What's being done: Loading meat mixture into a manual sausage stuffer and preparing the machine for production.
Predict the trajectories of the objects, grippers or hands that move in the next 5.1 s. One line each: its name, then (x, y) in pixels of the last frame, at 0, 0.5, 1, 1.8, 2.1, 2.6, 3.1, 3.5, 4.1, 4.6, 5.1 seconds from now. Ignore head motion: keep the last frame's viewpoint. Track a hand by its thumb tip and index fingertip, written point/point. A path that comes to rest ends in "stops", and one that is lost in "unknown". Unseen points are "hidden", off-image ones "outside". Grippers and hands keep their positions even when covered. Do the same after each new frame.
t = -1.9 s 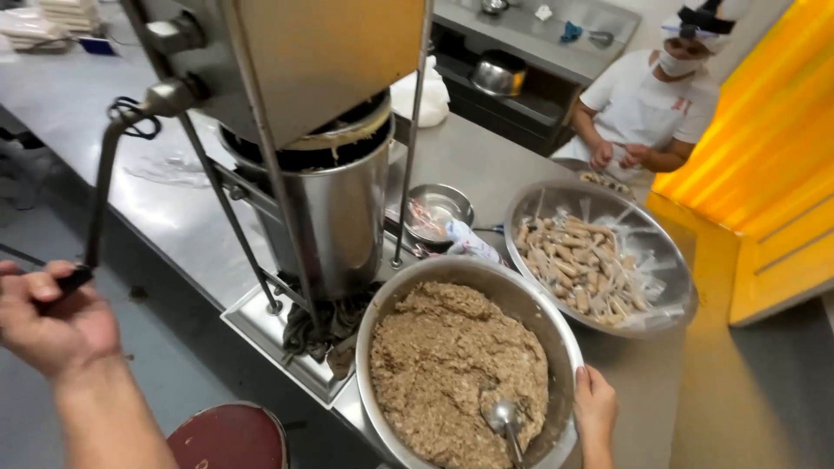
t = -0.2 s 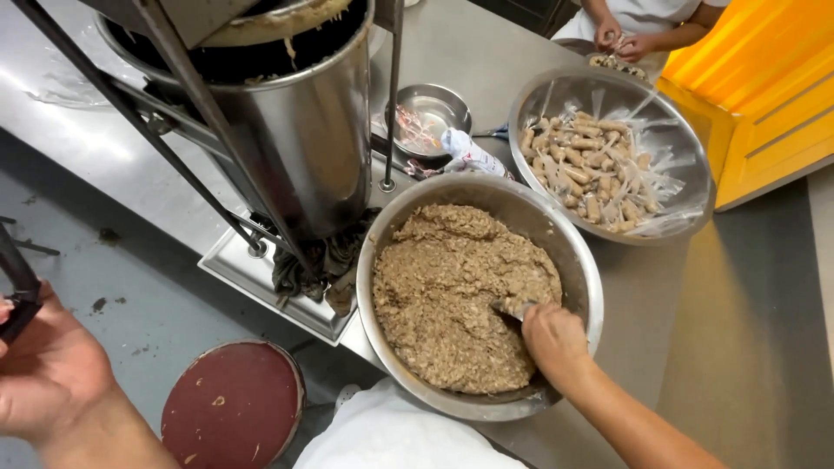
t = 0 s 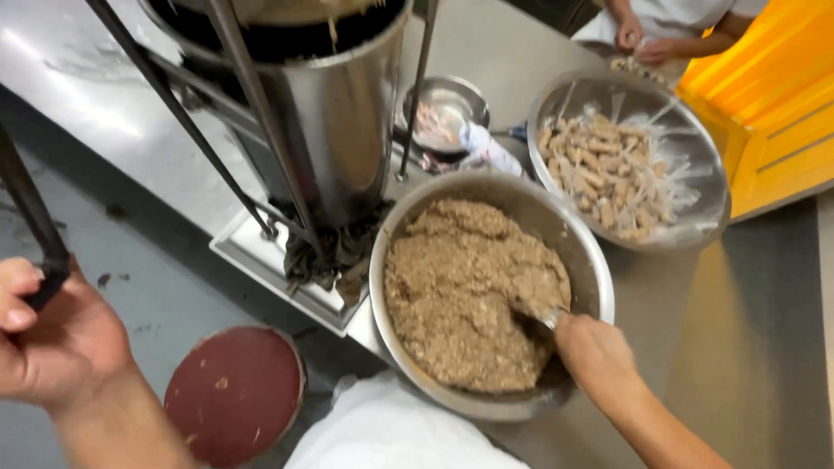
metal crank handle with black grip: (33, 215) (14, 171) (12, 185) outside stops
metal scoop: (534, 317) (440, 235) (488, 321) (486, 330) (486, 330) (486, 330) (490, 312) (516, 314) (454, 334) (480, 288) (444, 278)
steel stuffer cylinder: (313, 117) (313, 117) (313, 117) (334, 107) (370, 117) (369, 102) (367, 110) (368, 114) (377, 119) (374, 110) (373, 99)
left hand: outside/(20, 332) outside outside (216, 182)/(206, 139) (286, 149)/(285, 90) (295, 138)/(296, 109) (272, 115)/(290, 102) (271, 118)/(281, 96) (274, 116)/(287, 100) (271, 104)/(287, 105) (268, 99)/(291, 104)
right hand: (577, 337)/(569, 337) (501, 240)/(471, 220) (516, 319)/(520, 322) (363, 108)/(354, 94) (430, 190)/(418, 179) (520, 274)/(516, 275) (534, 324)/(527, 331) (561, 342)/(577, 331) (531, 361)/(490, 334) (520, 337)/(523, 303) (453, 309)/(459, 299)

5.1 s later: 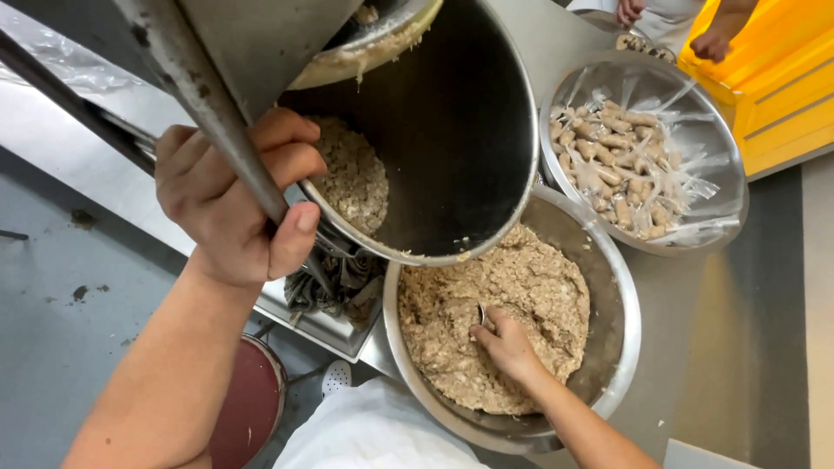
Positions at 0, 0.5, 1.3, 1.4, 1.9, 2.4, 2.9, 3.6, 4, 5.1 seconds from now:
metal scoop: (480, 319) (455, 328) hidden hidden (655, 294) (570, 289) (502, 262) (612, 310) hidden (576, 268)
steel stuffer cylinder: (407, 143) (403, 142) (405, 154) (404, 156) (408, 139) (405, 130) (408, 129) (401, 139) (391, 157) (418, 121)
right hand: (475, 326)/(478, 312) (462, 324)/(460, 331) (576, 123)/(501, 71) (594, 111)/(496, 64) (652, 310)/(664, 274) (550, 312)/(563, 289) (487, 283)/(492, 260) (636, 310)/(621, 305) (625, 144)/(620, 76) (564, 288)/(572, 286)

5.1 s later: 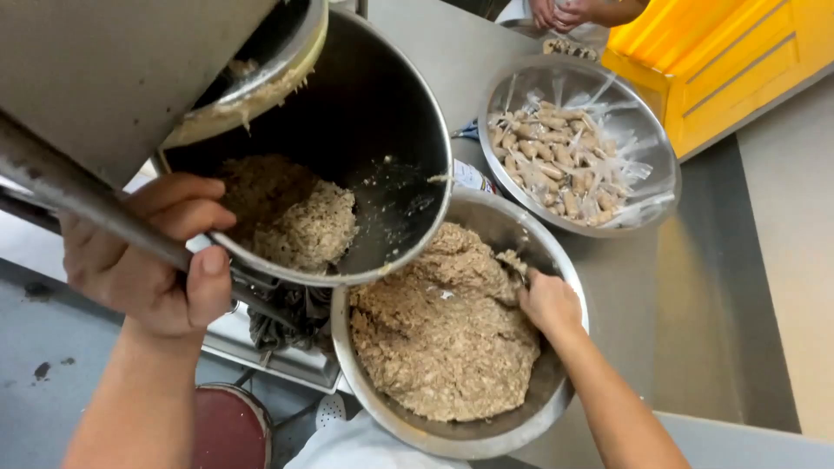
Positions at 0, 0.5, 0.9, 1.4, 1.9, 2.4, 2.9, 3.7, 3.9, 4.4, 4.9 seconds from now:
metal scoop: (516, 271) (452, 275) (432, 287) (410, 301) (554, 276) (373, 135) (555, 275) (486, 315) (456, 311) (427, 325) (550, 158)
steel stuffer cylinder: (319, 163) (316, 160) (323, 159) (320, 163) (301, 182) (273, 210) (293, 191) (308, 163) (315, 161) (311, 168) (299, 184)
left hand: (213, 251)/(228, 226) (202, 254)/(221, 227) (210, 254)/(228, 226) (201, 250)/(226, 225) (194, 255)/(218, 228) (190, 254)/(216, 229) (198, 255)/(227, 226) (195, 246)/(226, 237) (196, 242)/(231, 237) (191, 258)/(220, 227) (200, 238)/(228, 214)
right hand: (523, 289)/(531, 286) (453, 291)/(457, 269) (436, 301)/(439, 274) (438, 311)/(427, 296) (613, 294)/(588, 269) (471, 127)/(385, 107) (607, 289)/(608, 249) (488, 328)/(497, 317) (451, 317)/(453, 313) (453, 326)/(447, 330) (641, 189)/(631, 134)

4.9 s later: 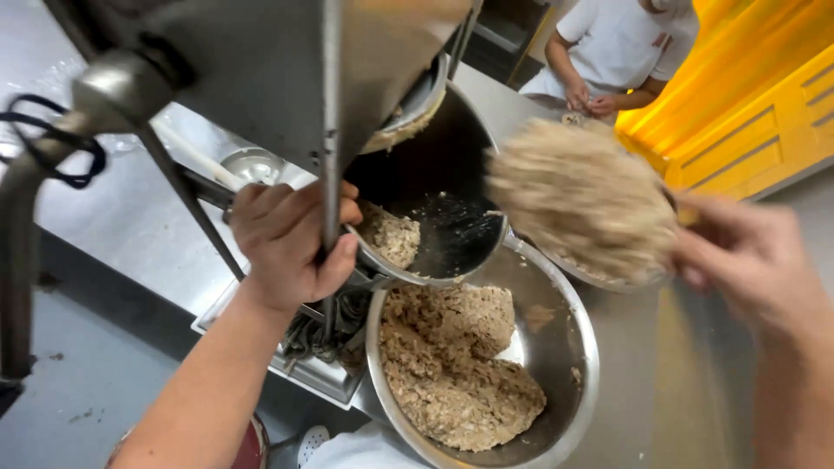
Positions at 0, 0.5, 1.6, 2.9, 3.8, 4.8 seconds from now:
metal scoop: (593, 208) (480, 190) (500, 390) (579, 275) (595, 190) (472, 325)
steel stuffer cylinder: (420, 198) (406, 204) (427, 194) (431, 197) (421, 205) (436, 184)
right hand: (669, 239)/(659, 197) (538, 209)/(519, 185) (500, 403)/(519, 386) (620, 323)/(619, 288) (657, 239)/(663, 188) (468, 332)/(470, 312)

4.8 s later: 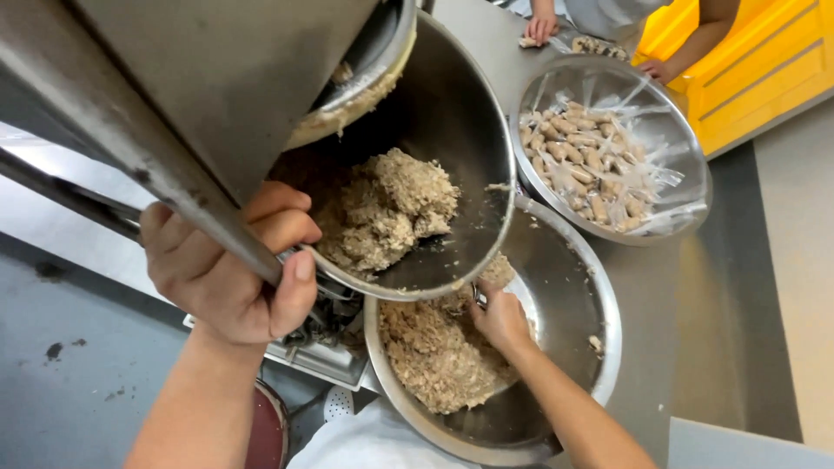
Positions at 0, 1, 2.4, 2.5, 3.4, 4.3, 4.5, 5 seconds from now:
metal scoop: (477, 294) (451, 330) (602, 227) (564, 269) (462, 294) (464, 311) (457, 307) (425, 321)
steel stuffer cylinder: (404, 176) (398, 203) (397, 191) (403, 184) (401, 180) (396, 185) (392, 188) (400, 205)
left hand: (287, 243)/(312, 233) (286, 254)/(309, 242) (302, 237)/(319, 230) (298, 237)/(317, 232) (295, 246)/(316, 241) (305, 251)/(319, 239) stops
right hand: (473, 303)/(474, 280) (489, 357)/(490, 333) (632, 265)/(650, 226) (576, 290)/(583, 283) (480, 297)/(462, 279) (467, 310)/(470, 288) (451, 313)/(461, 295) (440, 347)/(440, 345)

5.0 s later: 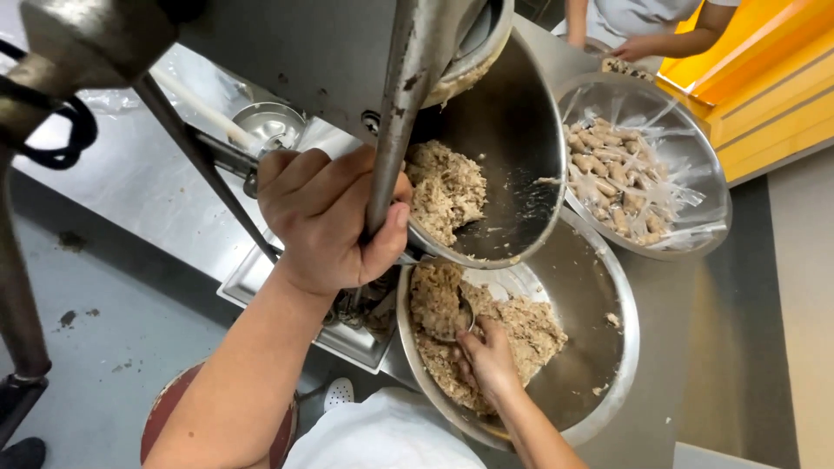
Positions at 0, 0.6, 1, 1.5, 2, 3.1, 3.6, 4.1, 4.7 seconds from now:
metal scoop: (446, 307) (626, 221) (470, 118) (461, 179) (576, 127) (491, 331) (489, 324) (501, 305) (651, 190)
steel stuffer cylinder: (476, 163) (476, 162) (437, 175) (441, 174) (476, 170) (469, 160) (475, 148) (480, 152) (488, 152)
left hand: (397, 197)/(397, 193) (393, 191)/(397, 186) (396, 196)/(386, 182) (402, 188)/(393, 167) (391, 194)/(394, 186) (392, 202)/(387, 202) (395, 195)/(346, 230) (395, 210)/(385, 223) (392, 194)/(394, 199)
right hand: (459, 333)/(459, 331) (639, 288)/(631, 250) (508, 143)/(478, 102) (487, 176)/(496, 175) (648, 164)/(648, 91) (487, 343)/(497, 321) (478, 322)/(481, 310) (508, 301)/(508, 274) (742, 227)/(711, 205)

